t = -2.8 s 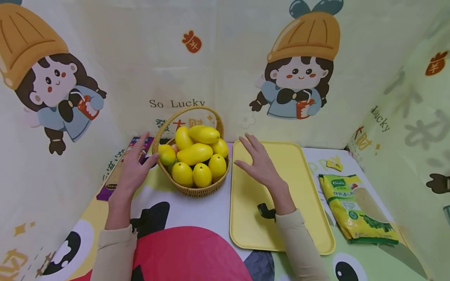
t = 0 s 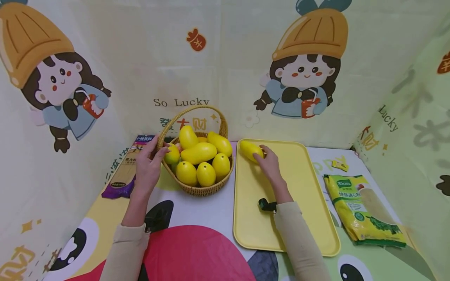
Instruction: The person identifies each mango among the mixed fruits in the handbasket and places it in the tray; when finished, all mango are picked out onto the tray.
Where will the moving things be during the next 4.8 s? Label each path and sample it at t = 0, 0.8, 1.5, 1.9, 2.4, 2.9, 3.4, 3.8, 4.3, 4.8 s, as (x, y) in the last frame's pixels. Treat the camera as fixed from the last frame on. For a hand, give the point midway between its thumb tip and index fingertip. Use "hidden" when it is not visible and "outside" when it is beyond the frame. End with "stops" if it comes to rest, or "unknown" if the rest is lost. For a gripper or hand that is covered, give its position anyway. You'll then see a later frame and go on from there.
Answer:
yellow mango: (220, 144) (220, 144) (220, 144) (220, 144) (220, 144) (217, 141) (213, 141) (213, 141) (224, 140) (245, 141)
right hand: (257, 150) (253, 146) (250, 147) (250, 146) (235, 140) (221, 141) (220, 142) (218, 143) (230, 138) (252, 139)

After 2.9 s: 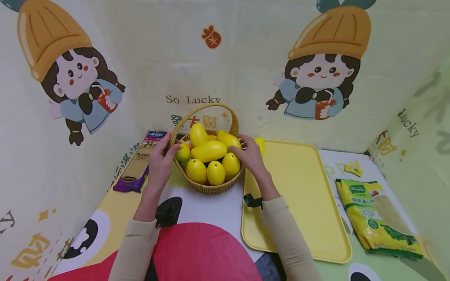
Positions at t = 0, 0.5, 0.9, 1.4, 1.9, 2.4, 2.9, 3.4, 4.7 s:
yellow mango: (229, 140) (225, 140) (224, 140) (236, 139) (257, 141) (280, 146) (280, 152) (275, 151) (272, 150)
right hand: (232, 141) (231, 142) (229, 142) (242, 138) (264, 140) (286, 145) (287, 150) (280, 150) (257, 141)

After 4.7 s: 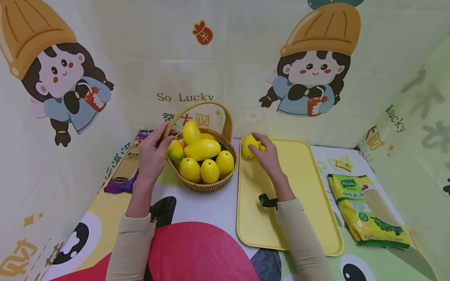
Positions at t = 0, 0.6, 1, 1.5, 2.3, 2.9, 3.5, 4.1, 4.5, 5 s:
yellow mango with green tip: (175, 151) (175, 151) (175, 151) (175, 151) (173, 148) (182, 142) (204, 139) (232, 140) (248, 144) (271, 145)
right hand: (251, 139) (215, 137) (188, 143) (171, 151) (168, 150) (179, 141) (205, 137) (238, 139) (254, 144) (279, 144)

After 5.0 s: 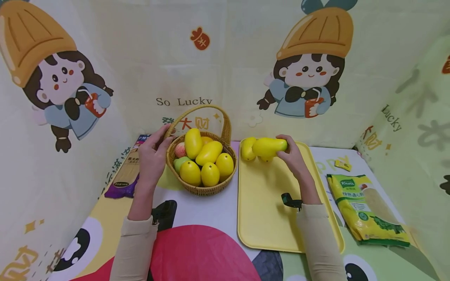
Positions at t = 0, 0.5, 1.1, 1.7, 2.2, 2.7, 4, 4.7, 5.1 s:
yellow mango with green tip: (269, 147) (283, 149) (287, 157) (282, 154) stops
right hand: (278, 145) (294, 145) (299, 148) (290, 149) (287, 148) (288, 145) (235, 145) (214, 142) (206, 152)

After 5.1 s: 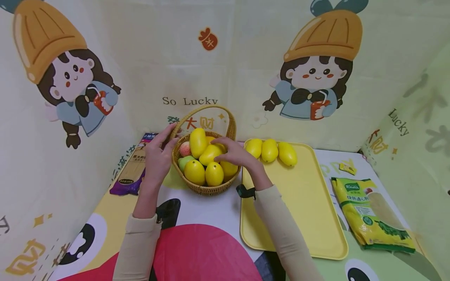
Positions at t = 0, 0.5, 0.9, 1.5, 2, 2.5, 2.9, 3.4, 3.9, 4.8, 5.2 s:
yellow mango: (212, 154) (207, 152) (207, 152) (220, 141) (239, 143) (255, 149) (273, 148) (295, 148) (310, 151) (307, 155) (306, 155)
right hand: (211, 151) (211, 152) (210, 151) (223, 141) (241, 143) (256, 149) (274, 148) (297, 148) (314, 152) (314, 159) (313, 157)

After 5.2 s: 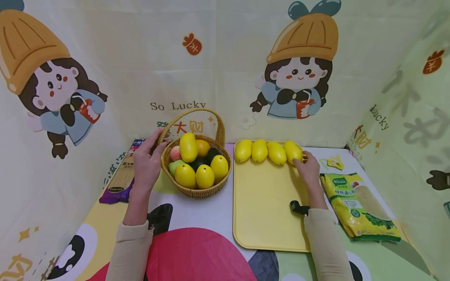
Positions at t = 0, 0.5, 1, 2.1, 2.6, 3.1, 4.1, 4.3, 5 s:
yellow mango: (188, 148) (188, 148) (188, 148) (188, 148) (187, 147) (187, 147) (191, 144) (194, 143) (215, 139)
right hand: (301, 155) (290, 150) (256, 147) (195, 142) (183, 144) (183, 142) (189, 139) (192, 138) (213, 136)

